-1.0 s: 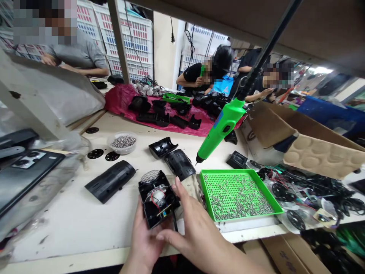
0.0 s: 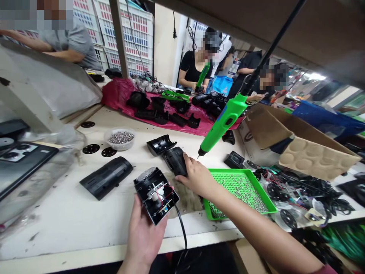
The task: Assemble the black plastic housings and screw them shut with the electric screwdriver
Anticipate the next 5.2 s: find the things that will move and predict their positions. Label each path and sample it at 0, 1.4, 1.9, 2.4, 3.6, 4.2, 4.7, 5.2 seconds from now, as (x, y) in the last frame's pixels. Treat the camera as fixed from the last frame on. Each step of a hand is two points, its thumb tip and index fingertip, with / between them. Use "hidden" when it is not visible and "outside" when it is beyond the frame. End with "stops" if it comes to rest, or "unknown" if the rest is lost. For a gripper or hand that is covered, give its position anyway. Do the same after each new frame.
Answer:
black housing body with bracket and cord: (156, 196) (161, 196) (163, 197) (165, 198) (164, 197) (165, 195) (166, 193) (156, 196)
curved black plastic cover: (177, 161) (163, 195) (166, 196) (168, 197) (168, 195) (171, 193) (171, 191) (157, 194)
left hand: (140, 193)/(152, 181) (143, 194)/(160, 182) (144, 194)/(163, 184) (146, 192)/(167, 186) (143, 197)/(162, 183) (171, 197)/(164, 181) (173, 199)/(160, 181) unknown
right hand: (178, 176)/(185, 153) (174, 215)/(177, 179) (176, 218)/(179, 183) (174, 218)/(179, 182) (173, 219)/(179, 181) (174, 223)/(179, 178) (167, 226)/(181, 182) (166, 231)/(176, 186)

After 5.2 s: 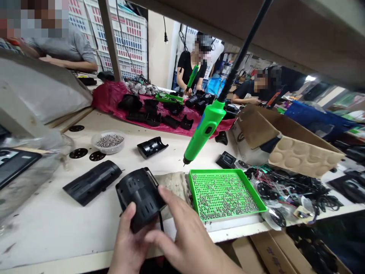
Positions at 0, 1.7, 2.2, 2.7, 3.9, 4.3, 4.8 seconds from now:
black housing body with bracket and cord: (140, 199) (155, 211) (153, 209) (151, 208) (158, 211) stops
curved black plastic cover: (140, 198) (159, 217) (155, 213) (152, 209) (159, 211) stops
green electric screwdriver: (205, 132) (205, 132) (205, 132) (202, 129) (249, 174) (271, 199) (253, 195)
right hand: (148, 235)/(161, 189) (171, 245)/(164, 194) (196, 179)/(193, 158) (218, 124)/(183, 127) (248, 193)/(210, 161) unknown

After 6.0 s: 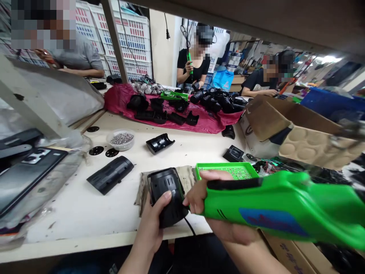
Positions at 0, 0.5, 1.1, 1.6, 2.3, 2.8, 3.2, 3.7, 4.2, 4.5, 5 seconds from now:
black housing body with bracket and cord: (168, 197) (156, 190) (159, 190) (159, 189) (163, 183) (161, 188) (163, 190) (156, 187) (147, 198) (148, 197) (148, 194)
curved black plastic cover: (168, 196) (156, 190) (159, 190) (160, 190) (164, 183) (162, 186) (164, 189) (158, 186) (147, 199) (148, 198) (148, 195)
green electric screwdriver: (271, 205) (265, 180) (253, 165) (238, 166) (301, 202) (254, 183) (250, 176) (275, 178) (196, 108) stops
left hand: (170, 188)/(163, 181) (161, 183)/(147, 174) (164, 185)/(150, 177) (164, 182)/(153, 175) (166, 173)/(154, 168) (170, 178)/(159, 172) (171, 179)/(160, 173) (160, 179)/(154, 174) (134, 194)/(141, 183) (138, 191)/(140, 181) (143, 189)/(145, 182)
right hand: (251, 218)/(204, 173) (276, 215)/(214, 160) (286, 179)/(198, 150) (292, 181)/(209, 152) (338, 189)/(274, 164) (281, 209)/(188, 188) (282, 204)/(189, 183) (330, 182)/(230, 153) (188, 201)/(182, 205) (186, 201)/(178, 201) (169, 188)/(167, 190)

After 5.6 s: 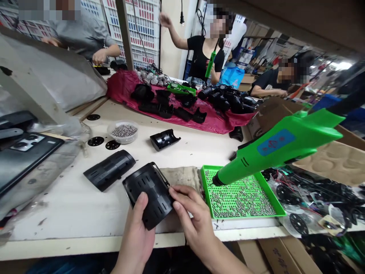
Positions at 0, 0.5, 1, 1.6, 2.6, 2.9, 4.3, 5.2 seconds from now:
black housing body with bracket and cord: (148, 195) (150, 194) (151, 194) (155, 194) (158, 198) (159, 197) (146, 200) (153, 197)
curved black plastic cover: (148, 195) (150, 195) (151, 194) (155, 194) (159, 199) (160, 198) (144, 202) (153, 198)
green electric screwdriver: (274, 148) (274, 148) (223, 126) (287, 189) (276, 201) (290, 205) (276, 155) (355, 212)
left hand: (144, 188)/(148, 182) (142, 188)/(145, 179) (142, 186)/(144, 177) (159, 186)/(148, 176) (161, 191)/(147, 177) (163, 190)/(149, 177) (131, 197)/(138, 179) (153, 192)/(149, 182)
right hand: (177, 205)/(168, 191) (238, 175)/(242, 147) (217, 134)/(202, 123) (260, 224)/(216, 173) (264, 236)/(225, 177) (262, 229)/(221, 181) (320, 170)/(236, 155) (327, 200)/(251, 178)

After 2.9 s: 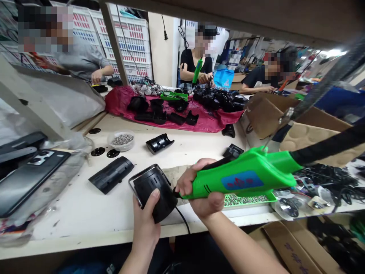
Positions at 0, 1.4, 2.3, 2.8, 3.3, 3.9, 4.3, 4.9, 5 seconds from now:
black housing body with bracket and cord: (153, 193) (143, 197) (149, 194) (153, 195) (154, 194) (159, 193) (154, 193) (145, 193) (134, 196)
curved black plastic cover: (154, 194) (141, 198) (149, 195) (154, 196) (155, 195) (160, 194) (154, 193) (143, 194) (127, 197)
green electric screwdriver: (237, 177) (230, 141) (259, 167) (221, 155) (211, 167) (235, 171) (201, 148) (308, 162) (279, 155)
left hand: (156, 186)/(145, 177) (128, 193)/(136, 180) (147, 189)/(145, 182) (154, 186)/(141, 180) (155, 185)/(143, 180) (162, 182)/(150, 177) (156, 181)/(148, 176) (135, 186)/(143, 178) (113, 190)/(141, 177)
right hand: (212, 194)/(192, 167) (251, 147)/(202, 145) (245, 165)/(198, 157) (249, 165)/(180, 166) (206, 169)/(178, 179) (252, 172)/(196, 173) (229, 143)/(180, 149) (332, 180)/(236, 156) (317, 165)/(232, 150)

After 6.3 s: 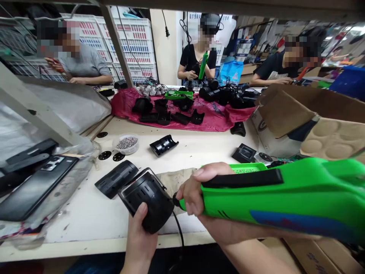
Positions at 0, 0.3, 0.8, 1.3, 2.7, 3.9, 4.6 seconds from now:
black housing body with bracket and cord: (147, 201) (149, 200) (152, 200) (134, 204) (143, 202) (151, 205) (161, 242)
curved black plastic cover: (147, 202) (149, 201) (152, 202) (126, 207) (136, 205) (149, 216) (155, 250)
green electric screwdriver: (277, 199) (265, 192) (248, 190) (222, 146) (212, 136) (213, 124) (213, 124)
left hand: (144, 198)/(146, 188) (148, 197)/(140, 185) (152, 195)/(142, 183) (115, 204)/(145, 184) (119, 204)/(147, 182) (120, 220)/(111, 186) (152, 262)/(159, 213)
right hand: (249, 184)/(199, 178) (285, 209)/(192, 178) (260, 205)/(185, 186) (228, 159)/(200, 148) (199, 161)/(198, 152) (155, 246)/(165, 189) (173, 266)/(166, 203)

